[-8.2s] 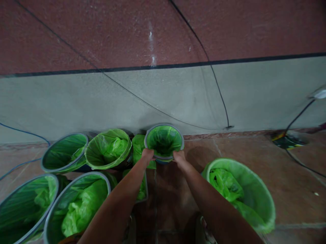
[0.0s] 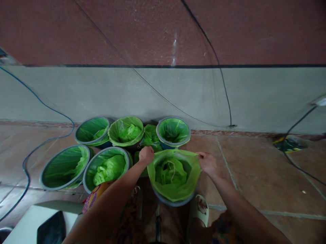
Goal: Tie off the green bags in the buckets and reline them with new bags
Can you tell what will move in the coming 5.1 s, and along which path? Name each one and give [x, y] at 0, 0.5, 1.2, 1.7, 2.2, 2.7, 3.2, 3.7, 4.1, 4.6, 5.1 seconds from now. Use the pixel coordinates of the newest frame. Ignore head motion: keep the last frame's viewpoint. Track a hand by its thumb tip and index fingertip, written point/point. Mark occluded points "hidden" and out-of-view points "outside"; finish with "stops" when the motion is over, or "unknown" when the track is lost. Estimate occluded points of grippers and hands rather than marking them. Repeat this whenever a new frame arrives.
left hand: [150, 154]/[153, 154] [154, 166]/[152, 168] [160, 145]/[162, 151] [179, 139]/[182, 144] unknown
right hand: [199, 157]/[195, 155] [197, 172]/[198, 173] [201, 147]/[198, 146] [174, 148]/[171, 148] [191, 138]/[189, 144] [190, 139]/[185, 138] [181, 151]/[179, 152] unknown

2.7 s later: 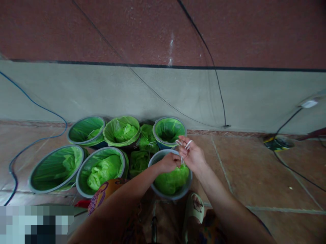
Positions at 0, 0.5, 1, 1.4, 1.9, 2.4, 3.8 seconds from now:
left hand: [181, 163]/[180, 168] [179, 158]/[180, 165] [174, 161]/[177, 164] [178, 160]/[178, 162] [174, 156]/[175, 158] [169, 153]/[169, 158] unknown
right hand: [186, 139]/[181, 138] [177, 151]/[175, 152] unknown

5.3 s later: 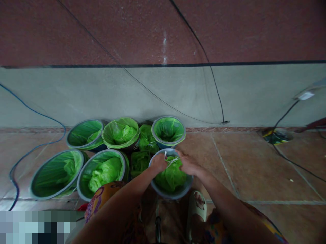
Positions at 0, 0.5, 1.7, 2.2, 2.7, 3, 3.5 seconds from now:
filled green drawstring bag: [171, 175] [165, 179] [138, 127] [137, 119] [140, 123] [142, 124] [143, 129]
left hand: [166, 163]/[167, 160] [174, 159]/[175, 159] [146, 134]/[145, 130] [142, 131]/[140, 128] [145, 143]/[143, 143] [129, 142]/[127, 135] [94, 139]/[87, 143]
right hand: [179, 170]/[173, 154] [176, 149]/[174, 147] [147, 128]/[150, 124] unknown

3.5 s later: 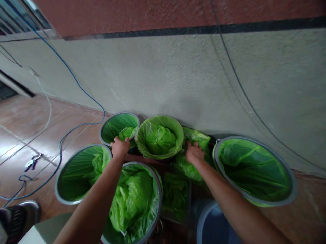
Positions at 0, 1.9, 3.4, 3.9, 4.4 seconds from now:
filled green drawstring bag: [195, 144] [193, 151] stops
empty green plastic bag: hidden [177, 196] [138, 198] hidden hidden
left hand: [128, 139]/[119, 141] [175, 207]/[167, 176] outside/[87, 209] unknown
right hand: [187, 152]/[188, 143] [182, 185]/[184, 191] [183, 213]/[185, 186] unknown

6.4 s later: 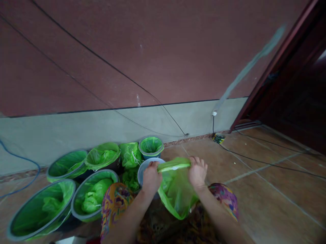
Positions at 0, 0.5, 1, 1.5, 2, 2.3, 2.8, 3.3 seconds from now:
empty green plastic bag: [177, 186] [185, 182] [177, 158] [138, 189] [134, 210] [127, 225] [115, 241] [122, 235]
left hand: [157, 172]/[160, 164] [141, 168]/[145, 163] [127, 169]/[130, 162] [99, 166]/[101, 169] [98, 208]/[102, 208] [100, 224]/[100, 221] outside outside/[62, 239]
right hand: [191, 165]/[188, 158] [229, 179]/[219, 171] [215, 195]/[200, 187] [151, 236]/[138, 219] outside [119, 192]/[118, 188] [134, 190]/[138, 182] [142, 194]/[140, 194]

